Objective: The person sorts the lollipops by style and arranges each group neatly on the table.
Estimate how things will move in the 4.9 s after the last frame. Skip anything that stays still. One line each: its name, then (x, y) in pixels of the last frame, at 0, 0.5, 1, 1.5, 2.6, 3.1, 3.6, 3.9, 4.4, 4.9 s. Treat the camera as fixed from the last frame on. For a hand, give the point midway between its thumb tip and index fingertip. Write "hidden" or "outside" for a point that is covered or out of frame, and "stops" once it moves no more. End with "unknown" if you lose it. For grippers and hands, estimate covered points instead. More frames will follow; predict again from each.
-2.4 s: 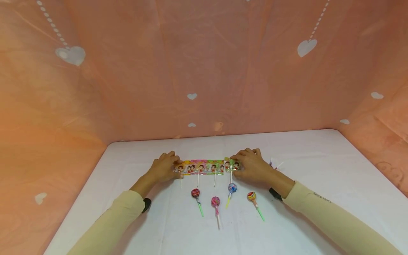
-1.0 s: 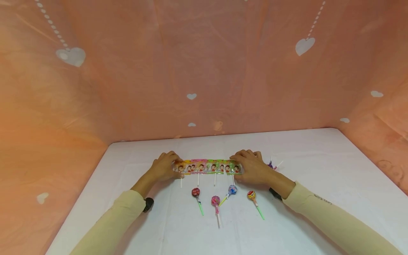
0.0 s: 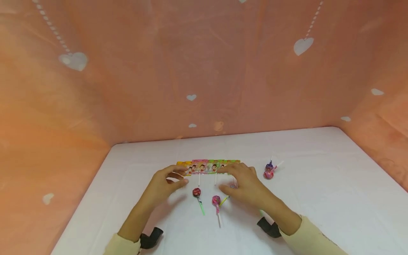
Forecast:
red round lollipop with green stick: (197, 194) (197, 194) (198, 195) (197, 195) (176, 192) stops
pink round lollipop with white stick: (217, 203) (217, 203) (217, 205) (217, 205) (217, 205) (218, 204) (217, 204) (217, 203) (216, 199) (213, 195)

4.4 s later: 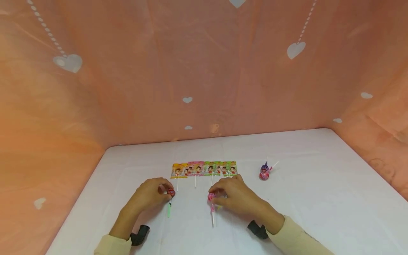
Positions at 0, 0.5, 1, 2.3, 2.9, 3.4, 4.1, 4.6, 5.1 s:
pink round lollipop with white stick: (212, 200) (209, 197) (200, 194) (182, 195) stops
right hand: (208, 198) (206, 195) (197, 192) (177, 194) (179, 194) (193, 185) (230, 186) (240, 190) (232, 190)

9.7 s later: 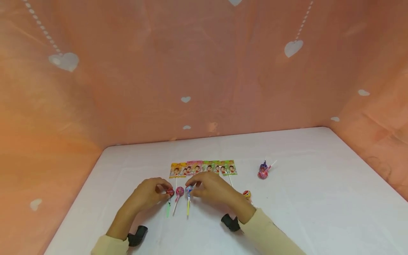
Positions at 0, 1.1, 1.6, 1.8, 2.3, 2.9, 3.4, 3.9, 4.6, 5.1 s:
right hand: (185, 191) (187, 194) (186, 192) (187, 191) (211, 188) (241, 189) (241, 199) (243, 196) (244, 191) (244, 191)

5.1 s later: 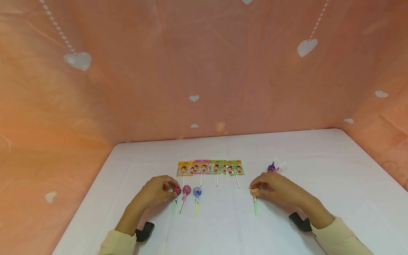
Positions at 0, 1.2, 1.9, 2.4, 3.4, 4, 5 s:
yellow-red round lollipop with green stick: (254, 192) (254, 192) (254, 187) (253, 187) (238, 187) (227, 189) (208, 188)
right hand: (251, 192) (250, 192) (250, 187) (249, 187) (235, 189) (224, 190) (203, 190)

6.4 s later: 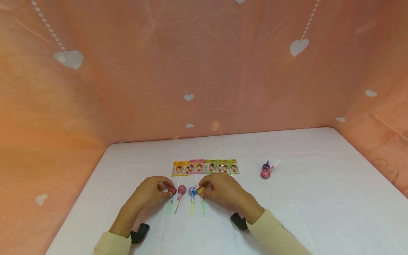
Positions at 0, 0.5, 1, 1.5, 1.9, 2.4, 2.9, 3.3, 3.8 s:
right hand: (197, 191) (199, 191) (202, 190) (240, 175) (260, 173) (264, 176) (262, 180) stops

